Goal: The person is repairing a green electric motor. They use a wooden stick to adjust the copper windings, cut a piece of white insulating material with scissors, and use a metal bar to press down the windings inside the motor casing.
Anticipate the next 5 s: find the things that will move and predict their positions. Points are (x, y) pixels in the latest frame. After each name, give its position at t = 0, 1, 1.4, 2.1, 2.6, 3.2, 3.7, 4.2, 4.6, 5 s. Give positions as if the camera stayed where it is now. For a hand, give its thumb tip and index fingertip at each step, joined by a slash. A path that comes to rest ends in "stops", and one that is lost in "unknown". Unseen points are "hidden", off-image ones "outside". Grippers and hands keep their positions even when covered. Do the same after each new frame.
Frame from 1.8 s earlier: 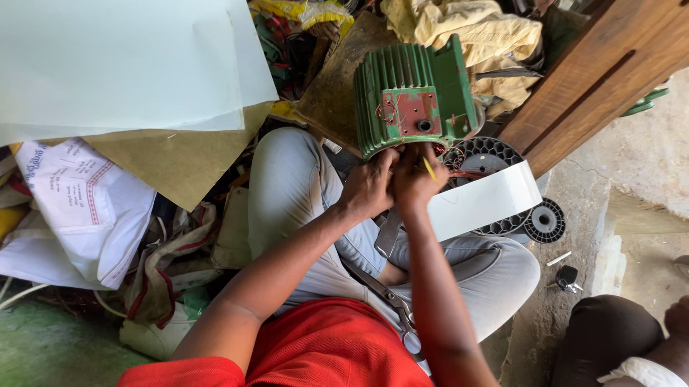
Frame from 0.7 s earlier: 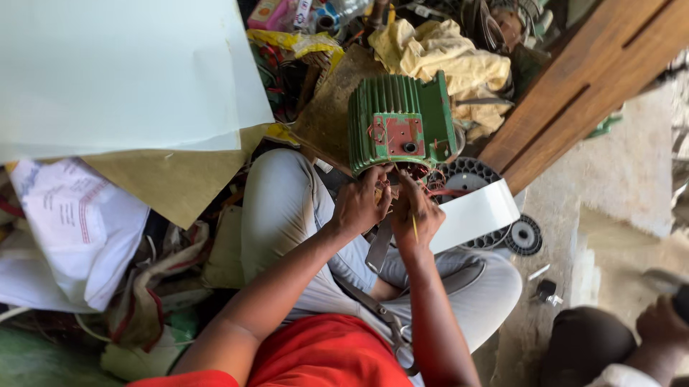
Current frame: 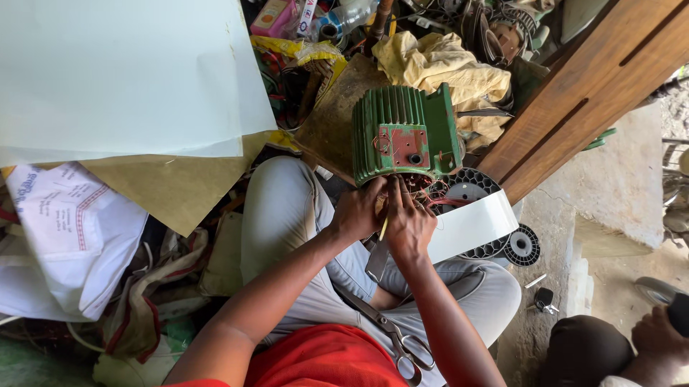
thin yellow wooden stick: (384, 226) (384, 225) (408, 210) (414, 216) (414, 207) (432, 221) (393, 212) (432, 225) (395, 212) (431, 237)
left hand: (388, 203)/(388, 182) (387, 195)/(385, 169) (399, 199)/(391, 177) (395, 204)/(388, 175) (390, 209)/(384, 180) (389, 211)/(389, 182) (386, 213)/(383, 174) (393, 220)/(387, 179) (386, 226)/(387, 177) (392, 227)/(388, 182)
right hand: (396, 203)/(398, 174) (392, 198)/(391, 177) (405, 185)/(401, 169) (401, 191)/(399, 169) (394, 186)/(395, 164) (404, 195)/(403, 176) (389, 183)/(393, 167) (403, 201)/(401, 174) (391, 191)/(398, 167) (403, 202)/(401, 177)

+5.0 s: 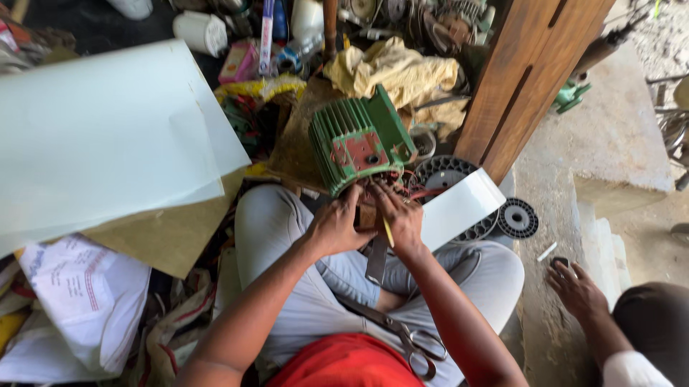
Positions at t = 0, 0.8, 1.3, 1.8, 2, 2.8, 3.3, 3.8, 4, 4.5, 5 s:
thin yellow wooden stick: (388, 229) (393, 219) (380, 214) (466, 273) (442, 292) (437, 290) stops
large metal scissors: (392, 325) (392, 325) (392, 325) (392, 325) (392, 325) (403, 327) (399, 323) (427, 316) (430, 310) (418, 298) (417, 288)
small white insulating sheet: hidden hidden hidden hidden hidden hidden (373, 270) (374, 232) (377, 235) (416, 232) (431, 234)
left hand: (377, 231)/(362, 189) (370, 230)/(364, 178) (368, 220)/(359, 173) (397, 268)/(388, 258) (403, 261)/(398, 254) (426, 238)/(428, 230) (372, 272)/(353, 260) (372, 240)/(337, 236) (369, 237)/(359, 227) (406, 253)/(398, 220) (412, 261)/(411, 222)
right hand: (381, 205)/(372, 181) (380, 190)/(376, 178) (377, 195)/(374, 171) (452, 302)/(453, 297) (449, 320)/(451, 319) (428, 348)/(422, 332) (419, 355)/(415, 335) (438, 374)/(432, 310) (440, 379)/(433, 309) (406, 357)/(409, 306) (402, 343)/(402, 296)

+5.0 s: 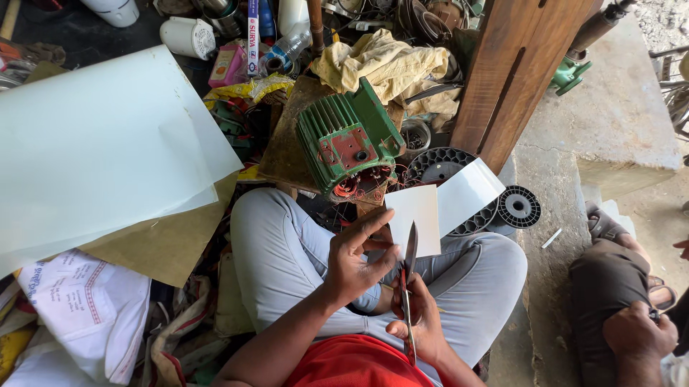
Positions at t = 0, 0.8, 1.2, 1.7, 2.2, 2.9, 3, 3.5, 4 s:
small white insulating sheet: (413, 221) (418, 213) (421, 216) (428, 220) (430, 220) (434, 228) stops
left hand: (397, 250)/(392, 211) (403, 257)/(398, 202) (402, 258)/(401, 203) (404, 258)/(401, 202) (406, 258)/(404, 200) (407, 266)/(408, 208) (410, 269)/(412, 210) (413, 251)/(416, 218) (412, 249)/(418, 218)
right hand: (392, 332)/(394, 286) (386, 321)/(396, 284) (387, 322)/(394, 285) (392, 324)/(393, 285) (389, 323)/(393, 286) (396, 323)/(395, 288) stops

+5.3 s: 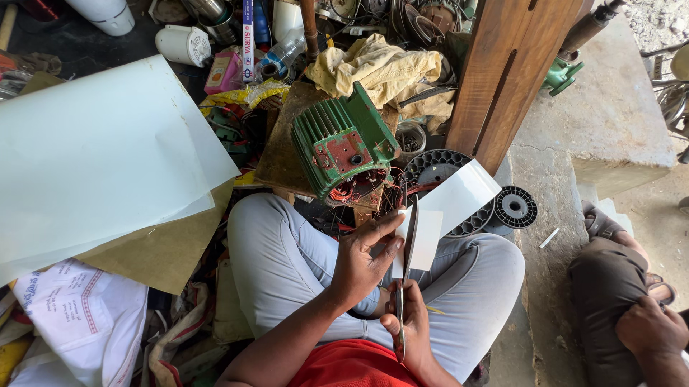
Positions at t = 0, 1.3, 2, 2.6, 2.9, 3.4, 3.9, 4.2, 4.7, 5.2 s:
large metal scissors: (403, 279) (402, 278) (410, 276) (384, 310) stops
small white insulating sheet: (422, 239) (423, 257) (364, 248) stops
narrow white insulating strip: hidden (400, 275) (356, 246) (365, 252) (369, 252) (371, 261) (359, 257) (358, 259) (354, 257) (365, 263)
left hand: (400, 243)/(401, 215) (403, 260)/(406, 232) (352, 245)/(333, 216) (352, 247)/(353, 244) (364, 256)/(367, 255) (374, 273)/(362, 242) (363, 260)/(350, 231) (356, 255)/(341, 233) (347, 248)/(332, 234) (310, 232)/(295, 224)
right hand: (385, 323)/(392, 292) (390, 310)/(389, 289) (395, 316)/(415, 285) (390, 292)/(395, 263) (376, 267)/(379, 261) (380, 281)/(385, 275) (375, 270)/(392, 263) (373, 273)/(387, 269) (377, 277)/(385, 279) (384, 281)/(393, 285)

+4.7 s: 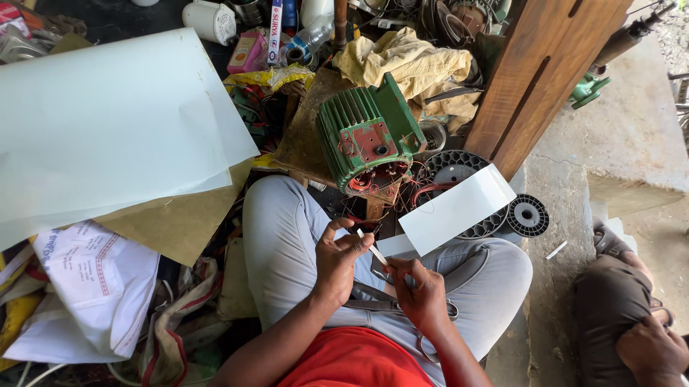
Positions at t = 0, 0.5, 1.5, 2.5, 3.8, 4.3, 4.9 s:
large metal scissors: (396, 305) (396, 305) (396, 305) (404, 304) (408, 270) (405, 266) (436, 270)
narrow white insulating strip: (374, 248) (383, 255) (384, 257) (348, 235) hidden hidden (352, 236)
left hand: (368, 239)/(353, 223) (332, 220)/(317, 210) (369, 237)/(376, 240) (337, 220)/(345, 218) (383, 264)/(383, 258) (386, 262)/(388, 258) (353, 235)/(345, 231)
right hand: (395, 270)/(403, 273) (402, 275)/(411, 279) (399, 279)/(416, 286) (422, 343)/(422, 305) (371, 324)/(413, 275) (373, 331)/(405, 273) (424, 321)/(447, 278)

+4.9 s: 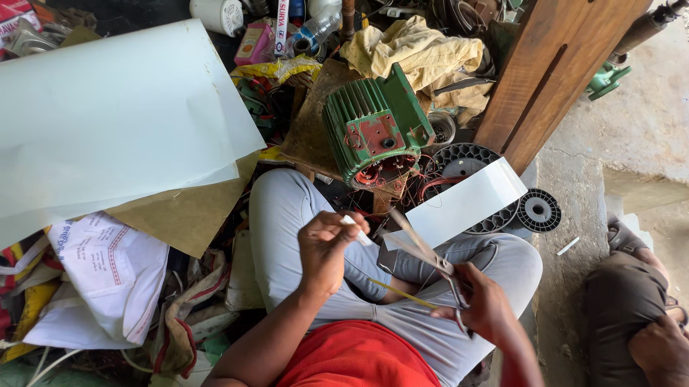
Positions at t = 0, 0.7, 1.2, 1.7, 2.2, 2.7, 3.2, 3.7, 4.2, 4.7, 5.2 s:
large metal scissors: (441, 266) (417, 296) stops
narrow white insulating strip: (356, 230) (398, 253) (400, 269) (411, 276) (398, 255) (382, 252) (379, 255) (410, 246) (391, 245) (396, 242) (355, 209)
left hand: (358, 229)/(349, 225) (389, 254)/(376, 241) (408, 280)/(410, 260) (406, 279)/(402, 270) (410, 264)/(416, 259) (371, 238)/(382, 236) (364, 238)/(374, 232) (346, 225)/(356, 216) (390, 252)/(395, 248) (398, 263)/(400, 253) (369, 235)/(371, 225)
right hand: (429, 316)/(453, 273) (411, 299)/(422, 260) (426, 275)/(422, 263) (427, 281)/(421, 272) (416, 268)/(419, 268) (399, 271)/(397, 273) (397, 276)/(397, 283) (426, 268)/(418, 273) (411, 266)/(398, 268) (403, 265)/(404, 258) (456, 336)/(440, 302)

